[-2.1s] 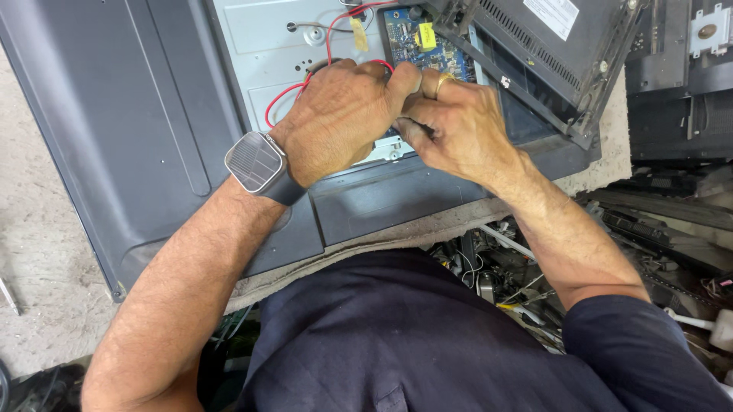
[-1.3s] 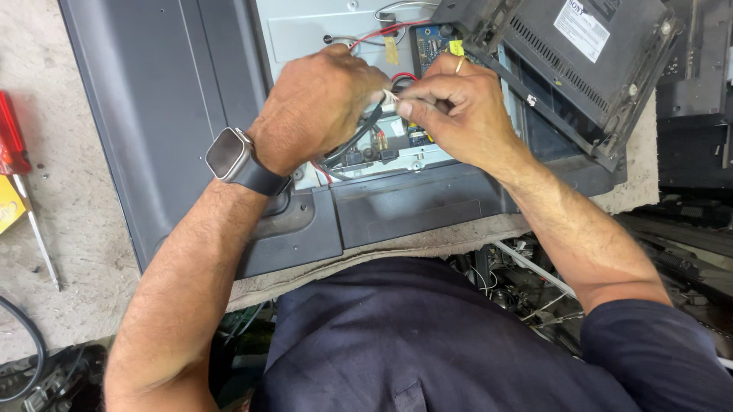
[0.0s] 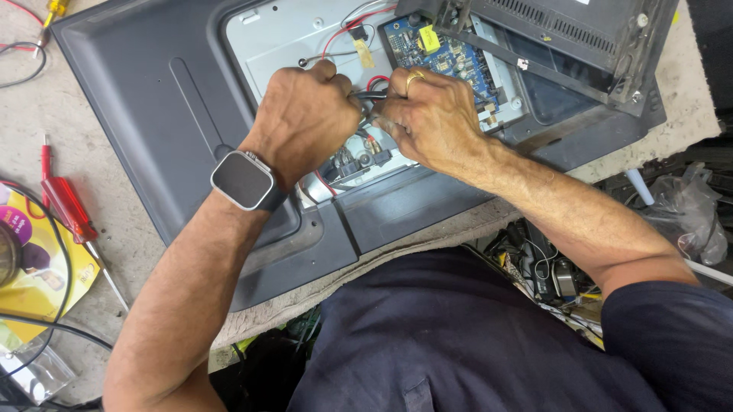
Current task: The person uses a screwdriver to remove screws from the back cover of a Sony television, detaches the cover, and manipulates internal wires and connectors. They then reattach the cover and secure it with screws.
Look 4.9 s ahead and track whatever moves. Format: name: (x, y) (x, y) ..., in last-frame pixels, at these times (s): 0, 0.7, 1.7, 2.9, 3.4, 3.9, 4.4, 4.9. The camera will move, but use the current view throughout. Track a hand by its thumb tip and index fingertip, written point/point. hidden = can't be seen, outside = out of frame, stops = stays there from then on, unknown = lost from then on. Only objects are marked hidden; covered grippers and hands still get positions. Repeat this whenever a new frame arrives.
bundle of black and red wires with plugs: (369, 101) (366, 104) (360, 104) (358, 106) (408, 106) (384, 99) (402, 95) (326, 97)
left hand: (334, 111)/(329, 111) (342, 107)/(341, 114) (344, 116)/(340, 120) (346, 141)/(335, 102) (405, 136)/(397, 130) (393, 135)/(388, 124) (389, 133)/(401, 126) (398, 124)/(402, 108)
right hand: (378, 124)/(381, 116) (384, 133)/(383, 102) (380, 129)/(367, 69) (441, 148)/(433, 140) (418, 140)/(420, 137) (421, 132)/(425, 123) (428, 116)/(431, 115) (429, 121)/(431, 111)

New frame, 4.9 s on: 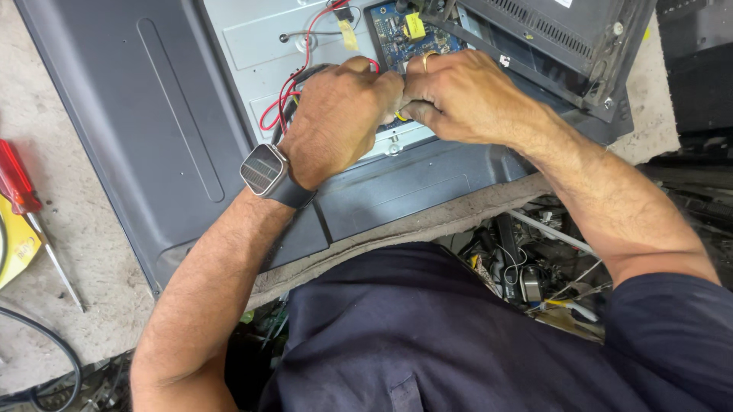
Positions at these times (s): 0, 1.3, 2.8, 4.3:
bundle of black and red wires with plugs: (307, 78) (361, 79) (340, 74) (345, 80)
left hand: (379, 112)/(384, 96) (372, 144)/(372, 129) (393, 187)/(365, 135) (373, 169)/(350, 116)
right hand: (411, 113)/(414, 103) (422, 107)/(410, 106) (442, 126)/(424, 100) (430, 128)/(429, 84)

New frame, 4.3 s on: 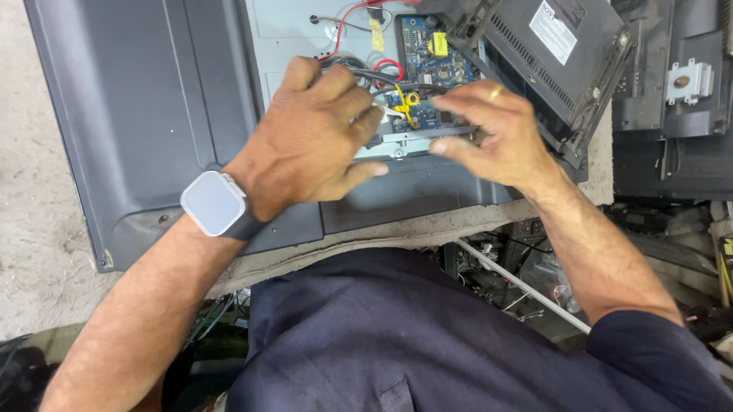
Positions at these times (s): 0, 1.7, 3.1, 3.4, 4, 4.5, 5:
black TV back cover panel with white label: (544, 51) (532, 18) (425, 65) (402, 55) (399, 76) (400, 91) (396, 85)
left hand: (379, 169)/(368, 113) (402, 128)/(375, 55) (298, 92)/(265, 116) (294, 100)/(277, 91) (333, 116)/(265, 90) (316, 123)/(282, 62) (318, 161)/(272, 81)
right hand: (434, 143)/(440, 103) (586, 67)/(589, 75) (511, 59)/(522, 15) (489, 52)/(506, 14) (477, 66)/(515, 34) (471, 75)/(493, 36) (470, 54)/(474, 44)

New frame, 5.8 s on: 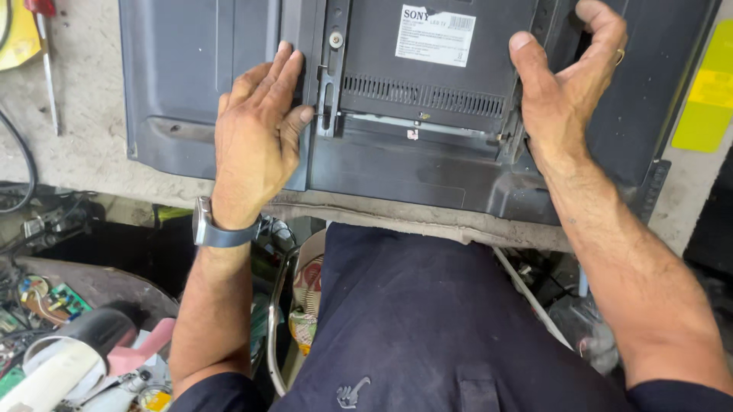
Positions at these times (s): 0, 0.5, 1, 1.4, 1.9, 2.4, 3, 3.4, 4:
black TV back cover panel with white label: (424, 46) (427, 84) (425, 92) (423, 87) (442, 35) (413, 17) (369, 1) outside (398, 3)
left hand: (316, 110)/(295, 53) (314, 103)/(282, 88) (303, 115)/(281, 87) (289, 109)/(274, 103) (303, 90)/(273, 78) (338, 165)/(287, 124) (322, 159)/(297, 132) (335, 184)/(305, 99) (338, 167)/(308, 90)
right hand: (517, 43)/outside (535, 124)/(558, 33) (499, 159)/(520, 92) (513, 147)/(512, 95) (524, 140)/(562, 53) (406, 69)/(407, 28) (327, 111)/(329, 65) (316, 68)/(321, 1) outside

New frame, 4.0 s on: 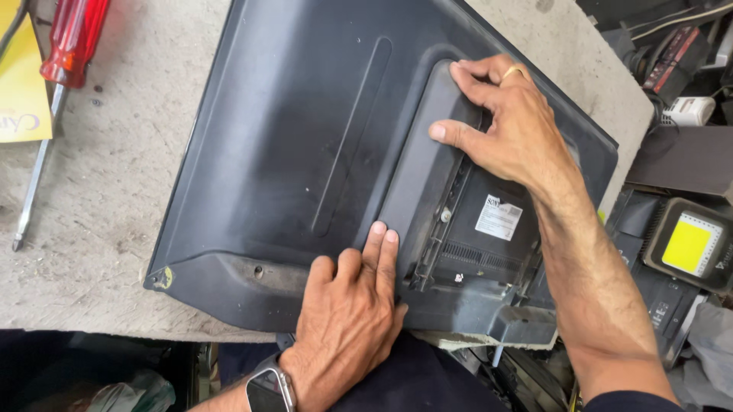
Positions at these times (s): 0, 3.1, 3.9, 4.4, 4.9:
black TV back cover panel with white label: (481, 195) (483, 220) stops
red-handled screwdriver: (60, 92) (60, 92) (60, 92) (60, 92) (75, 43)
left hand: (394, 305)/(380, 232) (409, 199)/(427, 147) (425, 189)/(443, 138) (425, 201)/(436, 142) (48, 197)/outside

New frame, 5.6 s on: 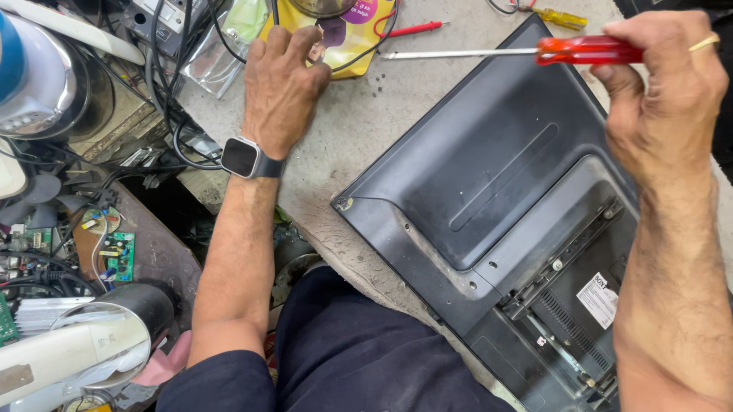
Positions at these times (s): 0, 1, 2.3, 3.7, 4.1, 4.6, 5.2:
red-handled screwdriver: (538, 51) outside (436, 26) (408, 184) (454, 224) (549, 312) outside
yellow paper leaflet: (326, 40) (309, 9) (327, 11) stops
left hand: (325, 70)/(327, 61) (339, 31)/(345, 20) (247, 11)/(264, 28) (420, 200)/(437, 209) (483, 240)/(497, 257) (600, 378)/(590, 383) outside
right hand: (604, 77)/(620, 54) outside (408, 29)/(414, 26) (432, 229)/(451, 214) (474, 271)/(499, 262) (538, 366)/(563, 358) outside

